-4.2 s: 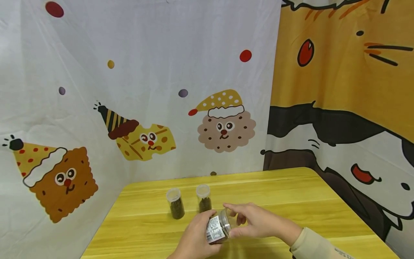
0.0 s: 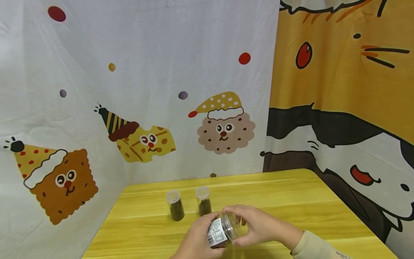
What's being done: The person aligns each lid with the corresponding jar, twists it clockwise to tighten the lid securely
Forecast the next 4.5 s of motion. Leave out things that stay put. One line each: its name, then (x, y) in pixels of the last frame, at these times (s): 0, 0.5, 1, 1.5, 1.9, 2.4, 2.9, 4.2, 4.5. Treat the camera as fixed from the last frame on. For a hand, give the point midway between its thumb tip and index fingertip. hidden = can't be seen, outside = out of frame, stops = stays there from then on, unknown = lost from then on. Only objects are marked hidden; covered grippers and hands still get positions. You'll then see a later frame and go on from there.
right hand: (229, 229) (230, 229) (230, 225) (226, 220) stops

